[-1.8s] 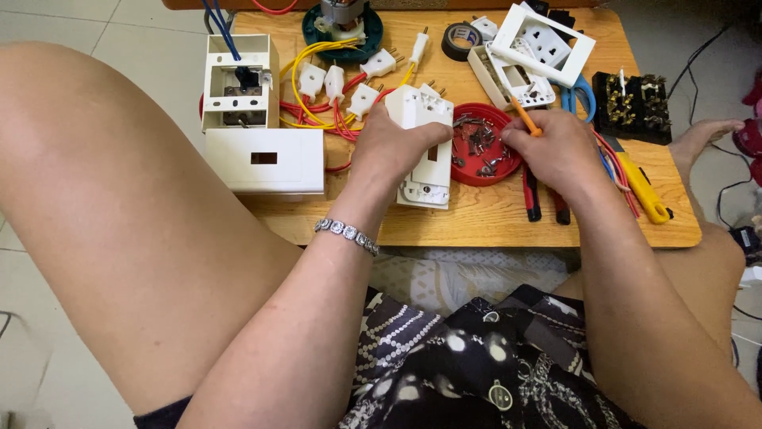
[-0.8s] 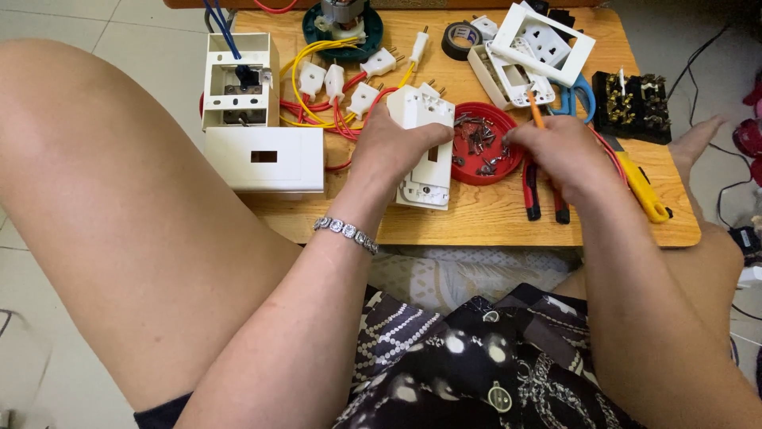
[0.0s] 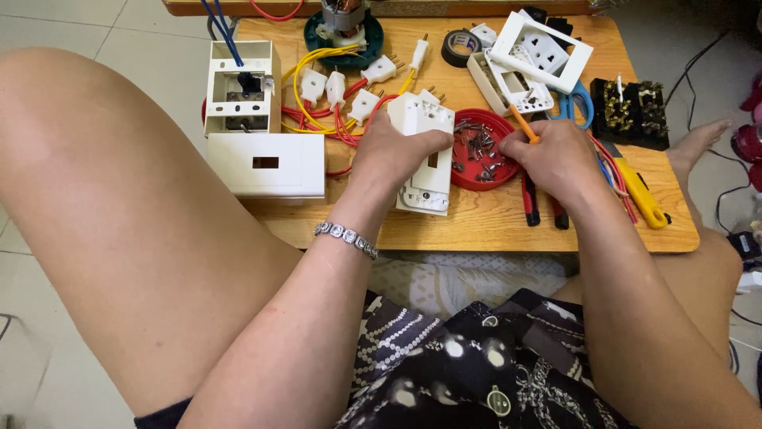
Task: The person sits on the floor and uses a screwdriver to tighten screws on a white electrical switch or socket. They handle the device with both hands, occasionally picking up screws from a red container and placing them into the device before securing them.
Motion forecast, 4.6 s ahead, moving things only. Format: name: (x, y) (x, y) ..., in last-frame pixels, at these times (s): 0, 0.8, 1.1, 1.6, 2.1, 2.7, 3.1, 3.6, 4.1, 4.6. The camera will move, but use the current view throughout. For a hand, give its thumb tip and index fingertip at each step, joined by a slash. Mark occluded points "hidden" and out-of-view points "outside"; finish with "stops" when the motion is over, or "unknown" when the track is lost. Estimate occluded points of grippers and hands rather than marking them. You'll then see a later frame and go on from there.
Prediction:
small orange screwdriver: (524, 124) (546, 125) (534, 121) (515, 134) (518, 120) (515, 119) (521, 121) (516, 121) (522, 106) (500, 103)
small metal screw: hidden hidden hidden hidden hidden hidden hidden hidden (466, 111) (451, 116)
left hand: (454, 144)/(405, 124) (453, 146)/(400, 119) (454, 146)/(402, 122) (439, 142)/(383, 117) (438, 142)/(382, 118) (440, 143)/(387, 119) (438, 143)/(386, 120) (438, 143)/(387, 120) (459, 144)/(415, 119) (465, 148)/(426, 122)
right hand: (506, 152)/(507, 153) (515, 138)/(516, 142) (511, 144)/(513, 142) (500, 162)/(492, 153) (517, 142)/(500, 135) (515, 145)/(493, 131) (512, 149)/(500, 137) (502, 145)/(503, 137) (474, 120)/(479, 102) (459, 120)/(460, 106)

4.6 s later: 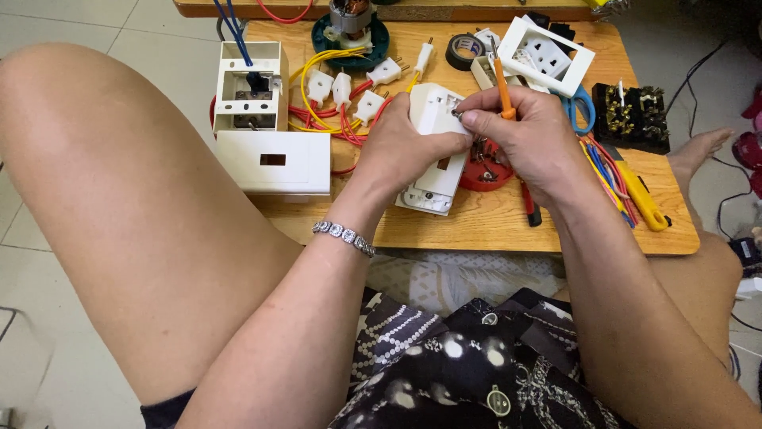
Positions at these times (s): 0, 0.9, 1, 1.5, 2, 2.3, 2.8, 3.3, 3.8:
left hand: (471, 146)/(431, 120) (470, 139)/(427, 106) (471, 138)/(428, 104) (463, 124)/(423, 101) (465, 128)/(416, 83) (467, 132)/(418, 74) (461, 149)/(425, 72) (463, 153)/(430, 60) (456, 152)/(429, 73)
right hand: (465, 119)/(466, 104) (470, 114)/(484, 103) (471, 111)/(488, 101) (479, 104)/(485, 96) (476, 113)/(474, 109) (475, 112)/(471, 107) (472, 112)/(473, 108) (478, 116)/(474, 118) (472, 117)/(475, 118)

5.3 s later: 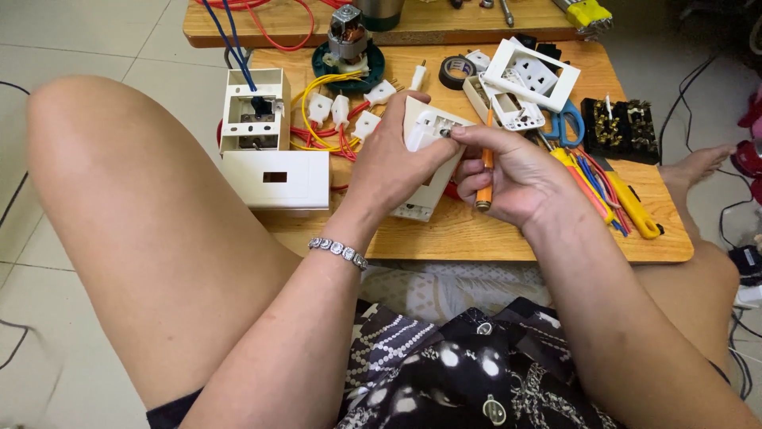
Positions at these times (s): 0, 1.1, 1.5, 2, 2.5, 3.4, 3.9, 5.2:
white switch box with red window: (429, 157) (414, 156) (416, 153) (414, 152) (415, 151) (418, 126) (420, 130) (428, 132)
small orange screwdriver: (487, 161) (475, 149) (478, 148) (473, 147) (471, 149) (480, 162) (479, 174) (477, 161)
small metal screw: (446, 132) (423, 118) (422, 114) (428, 120) (433, 123) (437, 122) (438, 130) (445, 131)
left hand: (457, 145)/(427, 100) (444, 127)/(399, 108) (442, 122)/(396, 106) (445, 131)/(398, 105) (445, 136)/(403, 104) (436, 133)/(404, 101) (437, 143)/(409, 104) (451, 144)/(423, 103)
right hand: (451, 132)/(468, 134) (483, 171)/(480, 141) (489, 172)/(484, 145) (480, 170)/(476, 144) (482, 166)/(478, 145) (495, 155)/(463, 159) (477, 167)/(459, 169) (476, 184)/(467, 158)

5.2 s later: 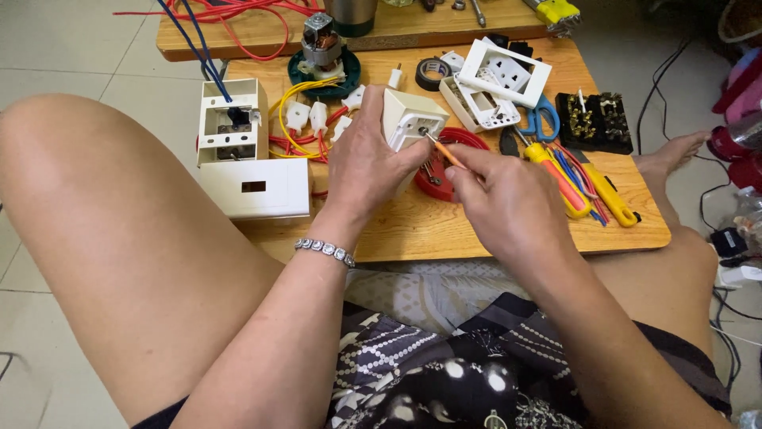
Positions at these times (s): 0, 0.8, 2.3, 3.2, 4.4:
white switch box with red window: (406, 133) (406, 132) (425, 168) stops
small orange screwdriver: (455, 160) (463, 187) (465, 156) (467, 148) (462, 148)
left hand: (429, 144)/(399, 105) (419, 144)/(392, 99) (431, 118)/(402, 110) (382, 102)/(408, 105) (368, 103)/(405, 84)
right hand: (455, 181)/(446, 156) (455, 154)/(437, 168) (433, 164)/(452, 143) (445, 155)/(449, 142) (449, 157)/(448, 140)

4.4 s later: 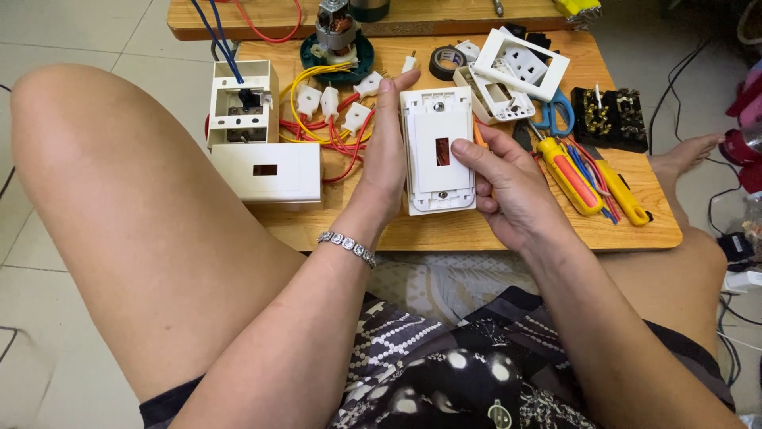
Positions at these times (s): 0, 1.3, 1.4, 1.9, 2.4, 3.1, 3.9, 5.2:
white switch box with red window: (439, 151) (450, 154) (445, 155) (442, 157) (429, 149) (411, 165) (399, 138) (386, 149)
small orange screwdriver: (479, 137) (502, 171) (502, 158) (498, 183) (501, 137) (475, 128) (474, 139) (474, 139)
large screwdriver with yellow and red handle: (560, 161) (560, 161) (560, 161) (560, 161) (560, 161) (560, 161) (575, 161) (539, 249)
small metal screw: (439, 106) (448, 111) (448, 112) (447, 115) (444, 111) (428, 131) hidden (415, 149)
left hand: (383, 87)/(420, 70) (407, 79)/(434, 76) (469, 101)/(407, 67) (465, 129)/(444, 119) (468, 141)/(423, 115) (445, 157)/(403, 130) (410, 160)/(388, 128) (398, 167)/(378, 132)
right hand: (463, 146)/(462, 129) (484, 126)/(475, 134) (485, 122)/(477, 131) (478, 129)/(469, 140) (482, 148)/(487, 139) (475, 143)/(477, 124) (571, 184)/(589, 164) (533, 277)/(533, 259)

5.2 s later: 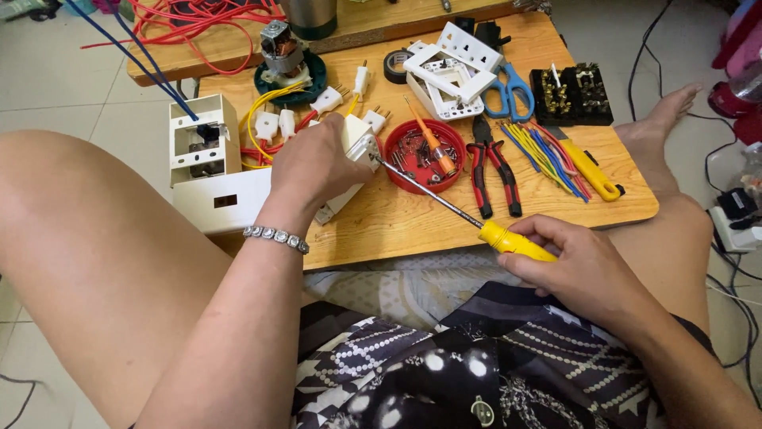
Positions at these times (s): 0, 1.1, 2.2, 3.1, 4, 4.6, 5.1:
white switch box with red window: (348, 161) (350, 164) (352, 157) (350, 163) (383, 168) (382, 168) (372, 167)
large screwdriver with yellow and red handle: (498, 236) (497, 248) (503, 258) (562, 149) (466, 148) (466, 148) hidden
small metal screw: (373, 156) (377, 164) (380, 148) hidden (402, 143) (409, 149) hidden
left hand: (362, 176)/(338, 146) (363, 181)/(343, 139) (381, 168)/(342, 112) (361, 138)/(343, 131) (418, 174)/(376, 141) (402, 179)/(374, 141) (387, 161)/(352, 141)
right hand: (506, 265)/(507, 246) (510, 271)/(511, 248) (503, 275)/(479, 266) (566, 165)/(578, 142) (405, 145)/(417, 163) (411, 151)/(417, 150) (474, 134)/(473, 130)

